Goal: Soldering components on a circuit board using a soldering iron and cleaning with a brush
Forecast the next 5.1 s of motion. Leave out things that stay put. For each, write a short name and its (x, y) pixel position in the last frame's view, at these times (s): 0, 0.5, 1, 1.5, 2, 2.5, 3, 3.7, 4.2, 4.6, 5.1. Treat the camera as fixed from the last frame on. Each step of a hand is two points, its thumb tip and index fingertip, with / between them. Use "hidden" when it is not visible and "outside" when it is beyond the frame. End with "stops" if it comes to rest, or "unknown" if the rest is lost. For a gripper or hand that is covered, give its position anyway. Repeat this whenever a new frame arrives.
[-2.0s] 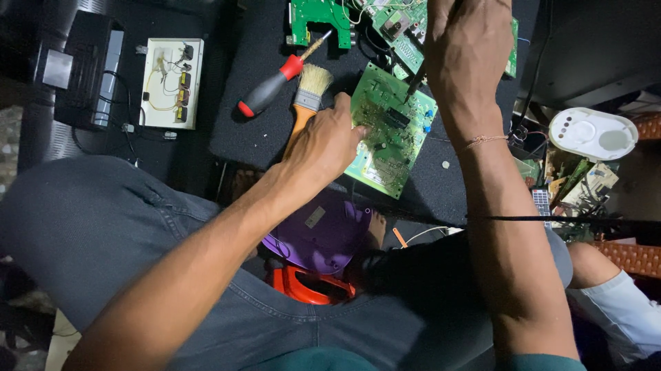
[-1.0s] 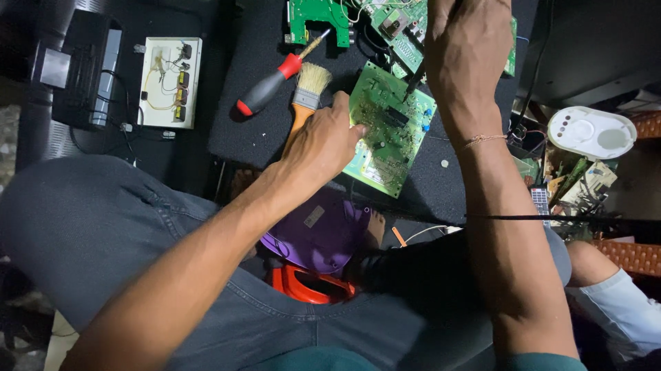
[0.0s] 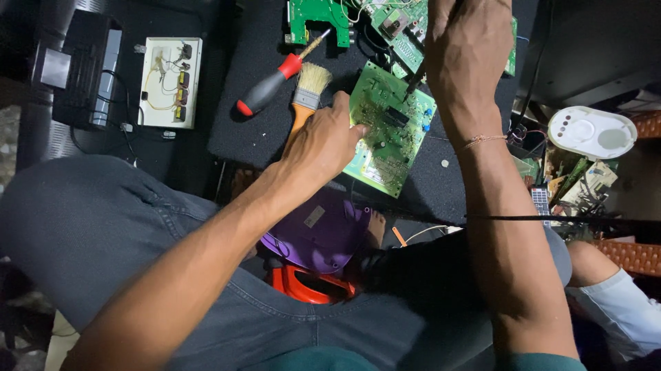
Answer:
orange soldering iron: (420, 71) (420, 72) (420, 72) (420, 72) (443, 48) (482, 53) (511, 47) (536, 46) (526, 45) (524, 43) (515, 37)
left hand: (364, 130)/(343, 114) (365, 130)/(344, 113) (364, 130)/(343, 114) (364, 130)/(344, 115) (366, 129)/(344, 116) (367, 131)/(344, 116) (369, 130)/(344, 110) (369, 125)/(344, 100) (370, 126)/(345, 98) stops
right hand: outside/(461, 5) (460, 17)/(460, 8) (463, 14)/(460, 12) (460, 7)/(456, 14) outside/(478, 4) (501, 14)/(509, 31) (509, 29)/(511, 35) (525, 29)/(530, 37) (510, 33)/(519, 37) (508, 29)/(518, 36) (498, 25)/(507, 32)

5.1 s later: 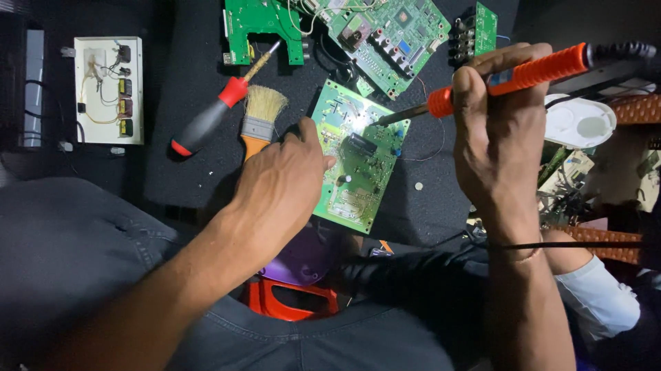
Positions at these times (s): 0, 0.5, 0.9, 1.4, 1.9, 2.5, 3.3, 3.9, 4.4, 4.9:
orange soldering iron: (491, 83) (487, 55) (484, 44) (473, 26) (456, 23) (432, 34) (505, 124) (500, 154) stops
left hand: (331, 156)/(302, 121) (330, 156)/(303, 134) (330, 155)/(302, 131) (331, 155)/(302, 121) (326, 153)/(302, 120) (309, 150)/(301, 122) (332, 155)/(301, 123) stops
right hand: (469, 70)/(481, 73) (470, 45)/(490, 51) (466, 29)/(487, 37) (453, 16)/(472, 23) (437, 16)/(456, 24) (403, 43)/(416, 38) (476, 109)/(490, 116) (483, 144)/(487, 147) stops

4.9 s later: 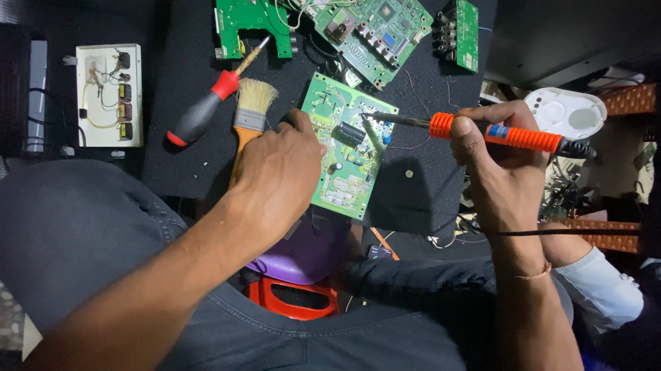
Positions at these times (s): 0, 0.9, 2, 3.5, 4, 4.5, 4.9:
orange soldering iron: (479, 131) (477, 131) (474, 127) (475, 103) (476, 104) (478, 106) (481, 107)
right hand: (462, 120)/(468, 123) (459, 119)/(469, 125) (446, 116)/(459, 119) (448, 84)/(460, 101) (450, 84)/(462, 104) (452, 87)/(464, 108) (454, 88)/(465, 106)

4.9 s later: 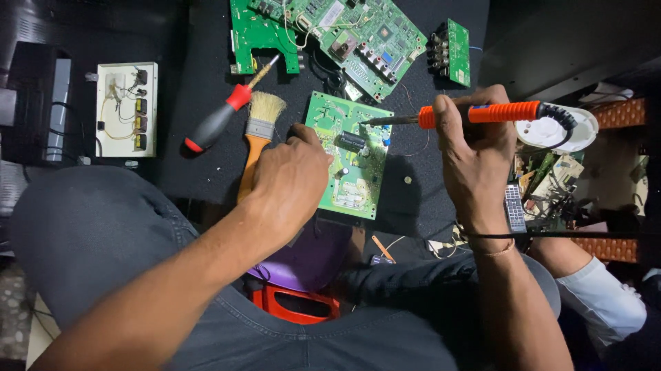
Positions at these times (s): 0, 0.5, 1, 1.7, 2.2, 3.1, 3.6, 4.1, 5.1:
orange soldering iron: (467, 114) (541, 103) (581, 85) (576, 55) (564, 54) (535, 83) (541, 64) (501, 73) (478, 78)
orange-handled paintbrush: (258, 138) (258, 138) (263, 133) (333, 109) (328, 86) (371, 69) (312, 36) (337, 68) (339, 78)
left hand: (328, 152)/(294, 124) (266, 109)/(238, 66) (275, 143)/(240, 117) (329, 120)/(330, 109) (313, 87)/(314, 90) (370, 76)/(360, 62) (298, 3)/outside (358, 68)/(330, 70) (358, 78)/(332, 75)
right hand: (443, 98)/(453, 114) (531, 75)/(531, 101) (570, 49)/(569, 77) (571, 18)/(562, 56) (551, 23)/(546, 47) (512, 59)/(519, 86) (519, 33)/(524, 67) (473, 50)/(482, 78) (453, 64)/(459, 88)

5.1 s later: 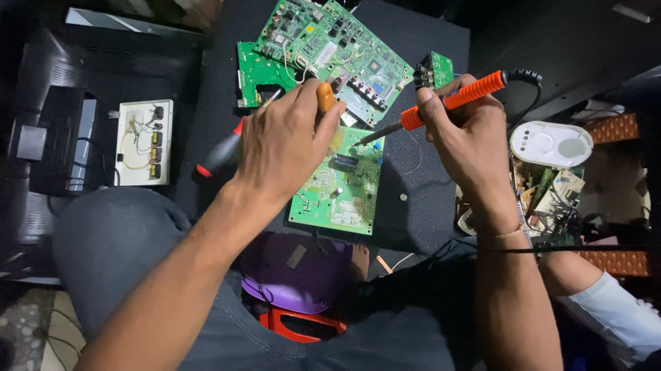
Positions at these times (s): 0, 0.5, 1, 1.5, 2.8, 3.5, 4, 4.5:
orange soldering iron: (447, 102) (443, 101) (442, 99) (436, 102) (416, 107) (434, 85) (443, 83) (445, 87)
left hand: (342, 105)/(320, 104) (343, 110)/(323, 101) (338, 107)/(322, 93) (337, 105)/(319, 101) (341, 110)/(326, 101) (343, 119)/(328, 109) (348, 117)/(330, 121) (339, 117)/(323, 114)
right hand: (424, 91)/(432, 111) (421, 91)/(431, 114) (420, 89)/(431, 110) (407, 95)/(425, 112) (387, 110)/(399, 112) (408, 79)/(433, 100) (419, 74)/(439, 97) (421, 85)/(429, 107)

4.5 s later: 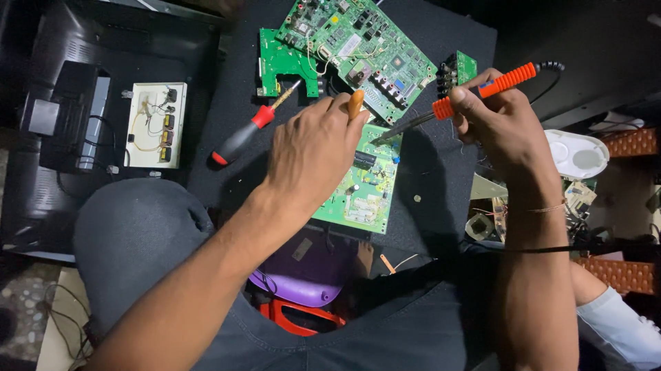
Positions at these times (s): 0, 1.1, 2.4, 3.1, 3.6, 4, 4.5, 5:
orange soldering iron: (478, 92) (472, 82) (471, 95) (466, 101) stops
left hand: (366, 116)/(348, 112) (364, 122)/(346, 128) (368, 125)/(351, 128) (370, 122)/(352, 122) stops
right hand: (453, 88)/(459, 111) (452, 70)/(468, 95) (448, 82)/(460, 107) (440, 88)/(456, 112) (442, 92)/(458, 112) (443, 91)/(459, 117) stops

